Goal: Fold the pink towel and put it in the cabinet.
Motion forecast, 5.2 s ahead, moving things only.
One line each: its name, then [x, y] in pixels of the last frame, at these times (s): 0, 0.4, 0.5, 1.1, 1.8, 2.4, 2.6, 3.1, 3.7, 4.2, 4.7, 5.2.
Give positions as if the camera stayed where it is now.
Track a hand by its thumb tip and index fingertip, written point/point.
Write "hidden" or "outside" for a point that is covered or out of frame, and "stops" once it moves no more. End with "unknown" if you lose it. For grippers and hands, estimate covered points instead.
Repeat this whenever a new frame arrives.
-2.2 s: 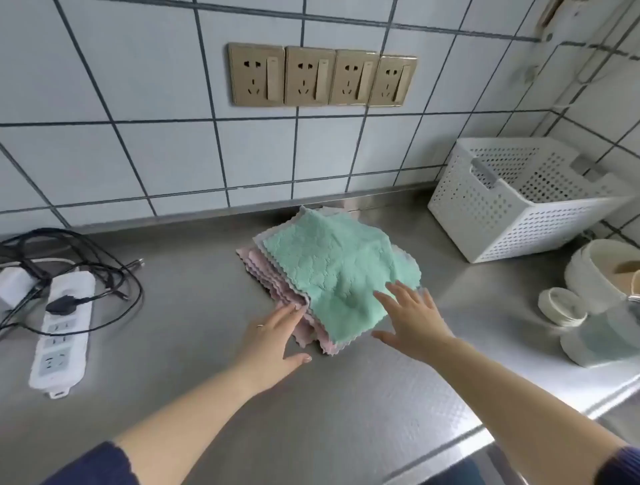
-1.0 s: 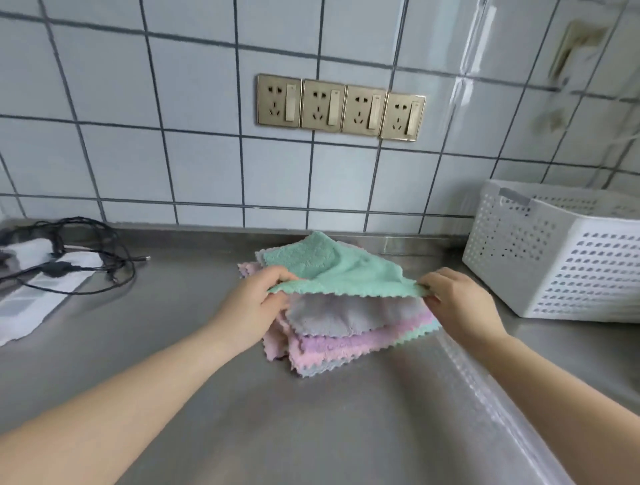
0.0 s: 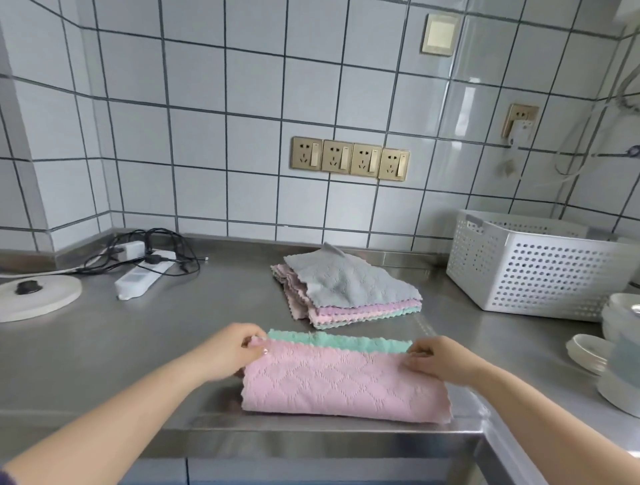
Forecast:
pink towel with green reverse side: [345, 380] [348, 369] [348, 367] [344, 364] [339, 364] [362, 368] [364, 366] [350, 367] [350, 364] [350, 365] [353, 364] [343, 361]
left hand: [266, 347]/[268, 348] [279, 328]/[277, 309] [281, 327]/[277, 306] [292, 307]/[299, 293] [311, 359]/[302, 329] [368, 359]/[365, 333] [363, 362]/[357, 333] [322, 331]/[320, 319] [304, 325]/[305, 325] [305, 324]/[305, 323] [312, 349]/[318, 330] [377, 366]/[376, 346]
right hand: [402, 360]/[407, 365] [398, 341]/[405, 346] [399, 337]/[407, 344] [382, 321]/[384, 307] [365, 365]/[372, 336] [427, 353]/[427, 360] [421, 330]/[420, 331] [411, 334]/[414, 336] [397, 319]/[407, 325] [402, 326]/[423, 345] [403, 331]/[408, 322] [390, 349]/[391, 331]

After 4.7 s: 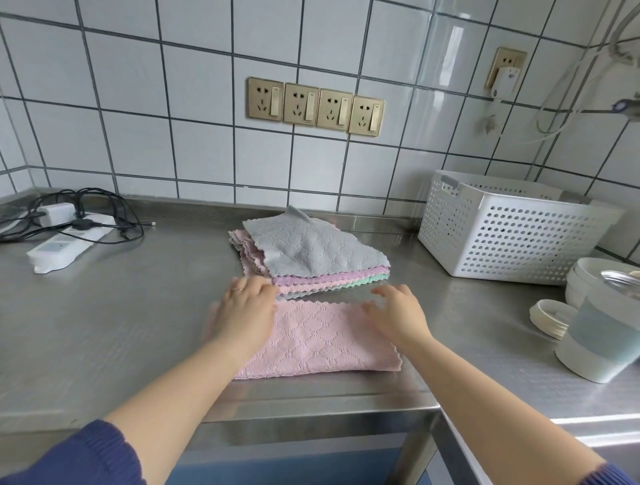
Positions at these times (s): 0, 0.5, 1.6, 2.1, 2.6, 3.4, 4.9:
pink towel with green reverse side: [310, 338] [299, 336] [296, 314] [264, 347] [265, 345] [265, 362] [274, 275]
left hand: [265, 324]/[272, 303] [333, 341]/[334, 320] [307, 329]/[282, 297] [220, 351]/[209, 340] [207, 337]/[216, 322] [251, 330]/[261, 298] [244, 271]/[250, 244]
right hand: [365, 301]/[372, 291] [350, 321]/[353, 301] [332, 272]/[325, 271] [269, 304]/[283, 312] [256, 294]/[267, 306] [258, 318]/[248, 301] [300, 272]/[291, 255]

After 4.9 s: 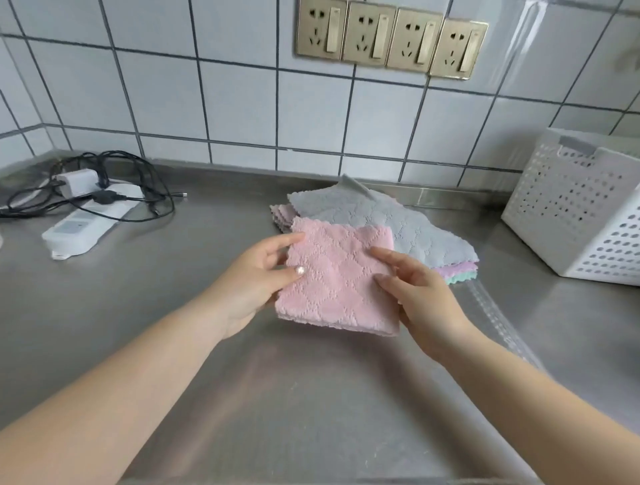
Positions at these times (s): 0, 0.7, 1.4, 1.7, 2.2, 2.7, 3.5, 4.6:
pink towel with green reverse side: [338, 277] [321, 224] [79, 227] outside hidden hidden hidden hidden
left hand: [300, 273]/[307, 236] [280, 218]/[274, 184] [29, 208]/[61, 219] outside unknown
right hand: [375, 276]/[364, 253] [359, 220]/[365, 187] [130, 218]/[124, 210] outside unknown

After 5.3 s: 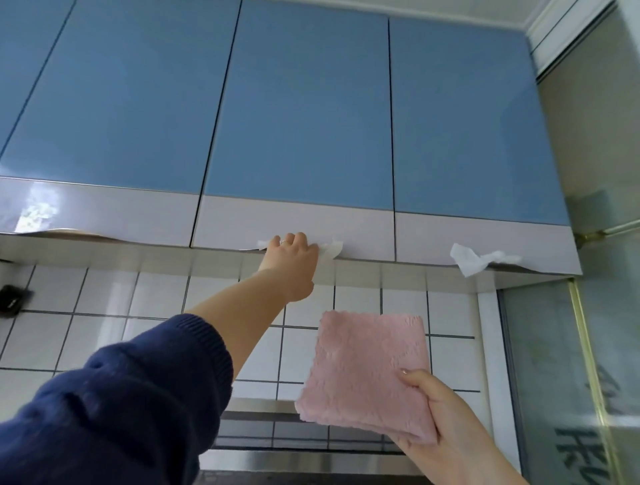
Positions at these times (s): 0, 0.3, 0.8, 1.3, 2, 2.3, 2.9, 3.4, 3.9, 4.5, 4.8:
pink towel with green reverse side: [368, 375] [356, 358] [316, 317] [242, 270] [273, 247] [279, 217] [273, 238] hidden hidden hidden hidden
blue cabinet door: [303, 130] [310, 116] [253, 79] [143, 54] [131, 101] [131, 101] [131, 101] [131, 101] [131, 101] [131, 101] hidden
left hand: [306, 275]/[309, 247] [301, 258]/[302, 236] [221, 215]/[191, 203] [138, 192]/[126, 186] [233, 261]/[239, 240] [252, 216]/[256, 208] [255, 225]/[256, 225] [244, 222]/[245, 219] [261, 218]/[260, 228] [123, 353]/[146, 370] unknown
right hand: [388, 371]/[372, 357] [376, 352]/[367, 343] [336, 314]/[326, 307] [261, 268]/[256, 260] [292, 243]/[291, 238] [298, 217]/[314, 201] [287, 237]/[284, 237] [282, 235]/[283, 246] [285, 221]/[291, 233] [161, 339]/[145, 359] unknown

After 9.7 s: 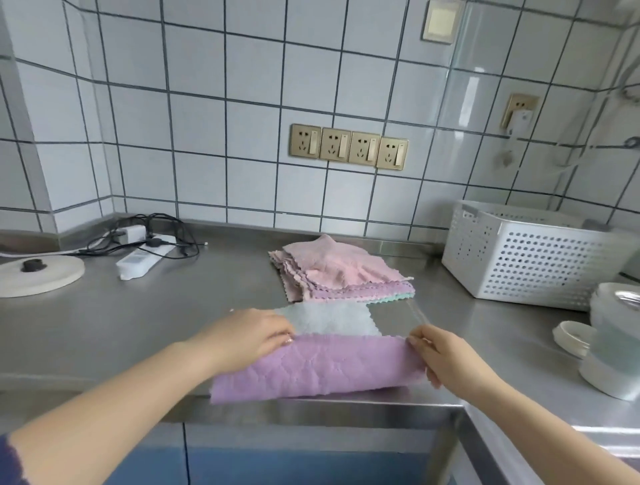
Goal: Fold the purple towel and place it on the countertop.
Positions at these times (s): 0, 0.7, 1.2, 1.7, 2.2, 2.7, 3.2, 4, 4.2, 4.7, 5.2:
purple towel with grey reverse side: [322, 360] [300, 364] [299, 352] [299, 350] [296, 348] [304, 347] [293, 347] [284, 356] [286, 356] [286, 349] [281, 343]
left hand: [290, 332]/[292, 337] [238, 334]/[230, 339] [241, 313]/[224, 318] [240, 312]/[231, 298] [288, 347]/[283, 321] [294, 362]/[289, 331] [225, 408]/[259, 387] [296, 412]/[316, 398] [346, 446]/[357, 424] [355, 414]/[364, 379] [286, 363]/[294, 326]
right hand: [413, 338]/[411, 353] [363, 316]/[368, 327] [357, 310]/[363, 320] [354, 305]/[363, 308] [291, 350]/[291, 323] [328, 338]/[333, 317] [355, 386]/[349, 376] [377, 355]/[362, 349] [383, 342]/[370, 332] [391, 350]/[362, 342] [351, 308]/[353, 312]

